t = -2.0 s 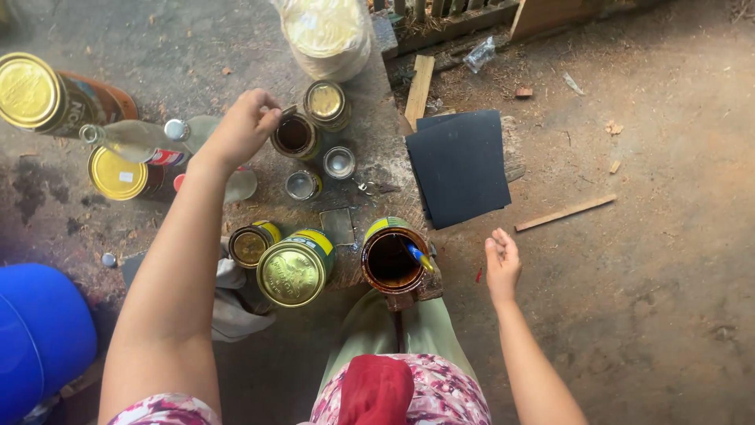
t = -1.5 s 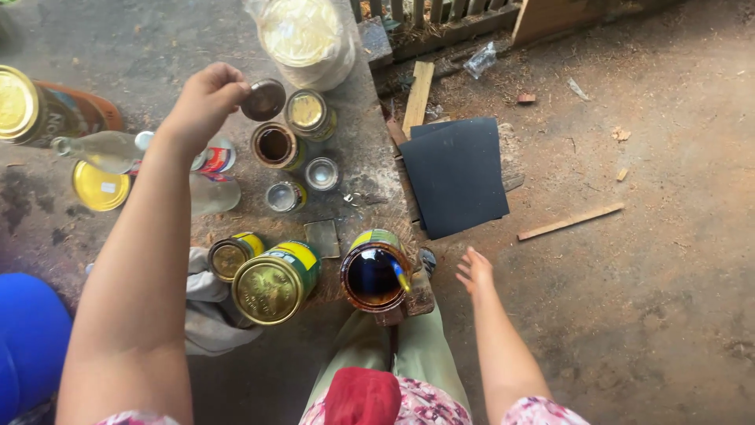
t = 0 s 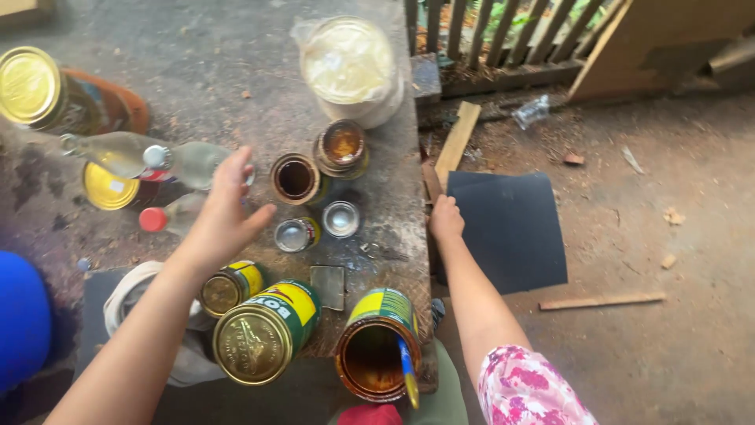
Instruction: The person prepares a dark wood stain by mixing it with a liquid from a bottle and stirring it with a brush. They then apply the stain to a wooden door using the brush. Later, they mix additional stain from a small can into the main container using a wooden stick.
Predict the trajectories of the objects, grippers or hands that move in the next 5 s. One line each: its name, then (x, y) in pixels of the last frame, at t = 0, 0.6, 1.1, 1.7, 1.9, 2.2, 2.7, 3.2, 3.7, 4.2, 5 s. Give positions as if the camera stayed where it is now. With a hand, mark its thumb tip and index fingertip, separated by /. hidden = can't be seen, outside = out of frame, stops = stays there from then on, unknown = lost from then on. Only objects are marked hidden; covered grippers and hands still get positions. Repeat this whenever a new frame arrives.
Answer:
small yellow-labelled can of dark stain: (298, 181) (296, 180) (290, 183) (252, 228) (248, 257) (255, 277) (279, 334) (316, 388) (318, 401) outside outside
flat wooden stirring stick with stained tip: (433, 184) (428, 181) (441, 171) (640, 424) outside outside outside hidden hidden hidden hidden
left hand: (269, 206)/(240, 147) (288, 210)/(282, 147) (293, 210)/(284, 157) (276, 255)/(226, 194) (287, 285)/(219, 226) (303, 301)/(226, 241) (319, 371)/(250, 279) (342, 400)/(282, 357) (343, 414)/(285, 372) outside/(292, 401) outside/(293, 407)
right hand: (424, 216)/(437, 202) (445, 187)/(446, 189) (445, 176)/(465, 174) (699, 324)/(718, 323) (707, 417)/(687, 396) outside outside outside outside outside outside

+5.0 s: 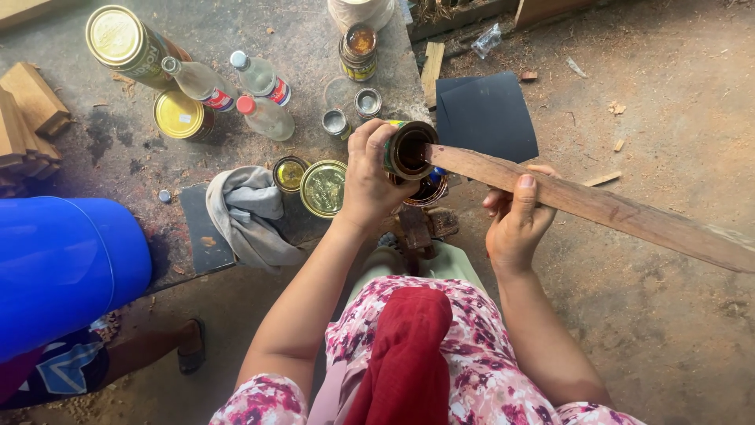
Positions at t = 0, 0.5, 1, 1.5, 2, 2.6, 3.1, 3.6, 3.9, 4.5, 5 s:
small yellow-labelled can of dark stain: (409, 150) (402, 146) (406, 150) (407, 155) (400, 149) (334, 110) (317, 76) (318, 72) (323, 77) (330, 86) (334, 99)
flat wooden stirring stick with stained tip: (596, 205) (576, 203) (579, 214) (583, 219) (588, 225) (520, 234) (463, 221) (467, 215) (473, 203) (470, 209) (499, 194)
left hand: (423, 176)/(393, 126) (414, 174)/(382, 122) (415, 179)/(388, 128) (418, 180)/(390, 131) (408, 175)/(384, 126) (348, 136)/(310, 94) (336, 98)/(295, 62) (338, 93)/(296, 56) (341, 102)/(298, 60) (350, 109)/(305, 66) (355, 123)/(314, 78)
right hand: (529, 180)/(523, 173) (548, 185)/(536, 179) (547, 195)/(539, 189) (559, 201)/(549, 190) (571, 210)/(560, 201) (458, 200)/(464, 189) (427, 197)/(427, 186) (430, 194)/(431, 183) (430, 192)/(431, 179) (430, 193)/(430, 180) (442, 189)/(444, 176)

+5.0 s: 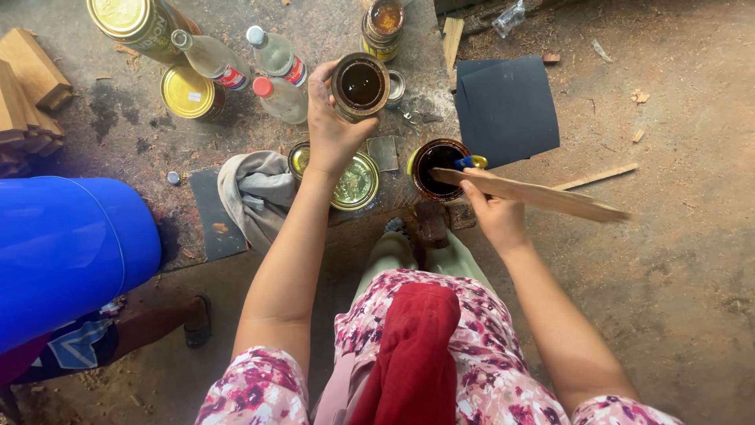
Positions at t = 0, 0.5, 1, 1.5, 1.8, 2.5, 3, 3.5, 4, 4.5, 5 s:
small yellow-labelled can of dark stain: (360, 86) (373, 102) (378, 108) (373, 109) (375, 111) (407, 143) (409, 146) (413, 157) (428, 166) (431, 161) (426, 158)
flat wooden stirring stick with stained tip: (528, 194) (586, 229) (504, 210) (501, 196) (511, 193) (593, 251) (616, 248) (607, 242) (578, 243) (558, 217) (560, 217)
left hand: (380, 113)/(339, 62) (388, 129)/(351, 75) (391, 131)/(354, 77) (388, 133)/(349, 79) (390, 137)/(354, 83) (415, 164)/(388, 115) (417, 166)/(390, 116) (422, 172)/(397, 124) (428, 180)/(411, 133) (429, 176)/(411, 127) (427, 173)/(406, 125)
right hand: (468, 186)/(469, 172) (511, 200)/(514, 186) (460, 188)/(462, 175) (452, 188)/(453, 175) (457, 186)/(455, 176) (524, 216)/(526, 203) (565, 220)/(565, 207) (563, 215)/(557, 207) (505, 201)/(507, 183) (537, 200)/(530, 201) (550, 204)/(542, 207)

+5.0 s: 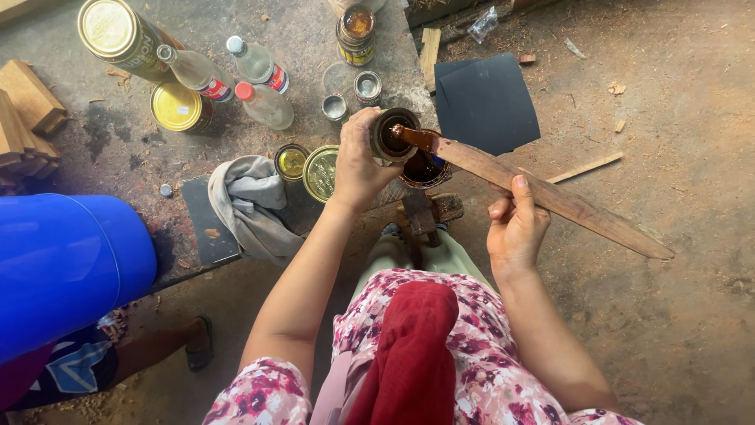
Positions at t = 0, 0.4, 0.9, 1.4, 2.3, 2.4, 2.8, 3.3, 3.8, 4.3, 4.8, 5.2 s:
small round gold can lid: (357, 21) (357, 21) (357, 21) (357, 21) (357, 21) (357, 21) (357, 21) (335, 27) (312, 33) (316, 44) stops
small yellow-labelled can of dark stain: (394, 135) (392, 135) (365, 122) (323, 73) (318, 40) (320, 45) (323, 41) (328, 34) stops
flat wooden stirring stick with stained tip: (533, 189) (529, 186) (566, 199) (536, 216) (460, 192) (459, 199) (451, 182) (458, 193) (462, 181) (450, 190) (460, 190) (457, 191)
left hand: (404, 160)/(378, 112) (406, 161)/(376, 111) (381, 148)/(349, 102) (349, 105)/(306, 65) (338, 67)/(301, 45) (338, 71)/(300, 47) (369, 47)/outside (378, 37)/outside (335, 35)/(303, 13) (328, 60)/(305, 43) (328, 65)/(325, 55) (330, 79)/(324, 52)
right hand: (523, 178)/(516, 182) (522, 177)/(515, 183) (547, 184)/(540, 186) (470, 183)/(467, 176) (427, 171)/(426, 160) stops

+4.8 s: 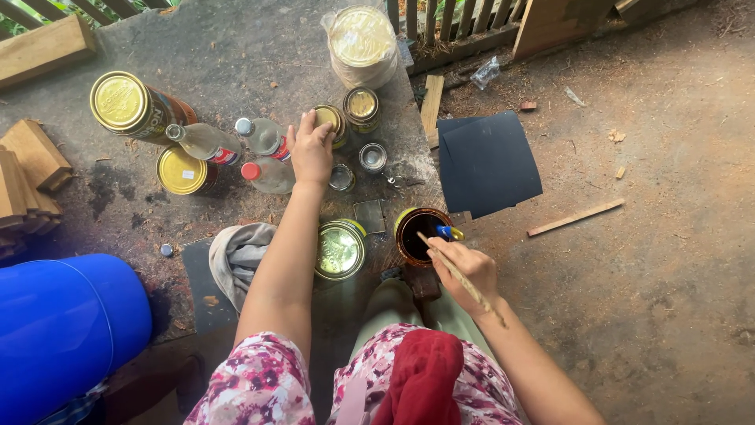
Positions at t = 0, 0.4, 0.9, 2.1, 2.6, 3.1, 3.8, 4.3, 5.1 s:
flat wooden stirring stick with stained tip: (462, 280) (460, 278) (466, 273) (472, 277) (461, 284) (467, 269) (467, 272) (464, 277) (472, 258)
left hand: (332, 135)/(330, 125) (335, 147)/(329, 122) (337, 150)/(331, 121) (340, 135)/(323, 102) (342, 135)/(325, 102) (347, 138)/(323, 101) (383, 263)/(375, 239) (430, 279)/(388, 229) (428, 269)/(392, 212)

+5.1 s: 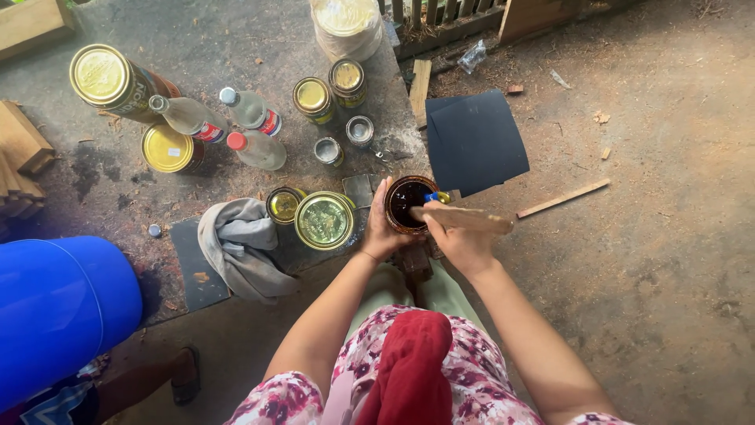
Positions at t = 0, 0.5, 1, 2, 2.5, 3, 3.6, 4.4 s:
flat wooden stirring stick with stained tip: (461, 218) (449, 237) (468, 226) (460, 219) (449, 243) (486, 220) (587, 244) (570, 281)
large open green and yellow stain can: (412, 204) (412, 204) (415, 204) (413, 204) (414, 203) (412, 201) (419, 197) (485, 230)
paintbrush with blue and yellow handle: (436, 197) (438, 197) (440, 201) (440, 199) (438, 196) (438, 194) (448, 184) (519, 226)
left hand: (420, 238)/(382, 181) (419, 231)/(389, 181) (425, 235)/(383, 181) (423, 232)/(389, 187) (423, 232)/(389, 184) (424, 228)/(393, 181) (429, 228)/(393, 176) (486, 262)/(467, 206)
right hand: (422, 219)/(419, 208) (419, 217)/(419, 205) (426, 220)/(424, 208) (422, 221)/(419, 208) (420, 221)/(419, 206) (432, 217)/(430, 205) (498, 219)/(498, 206) (514, 260)/(514, 244)

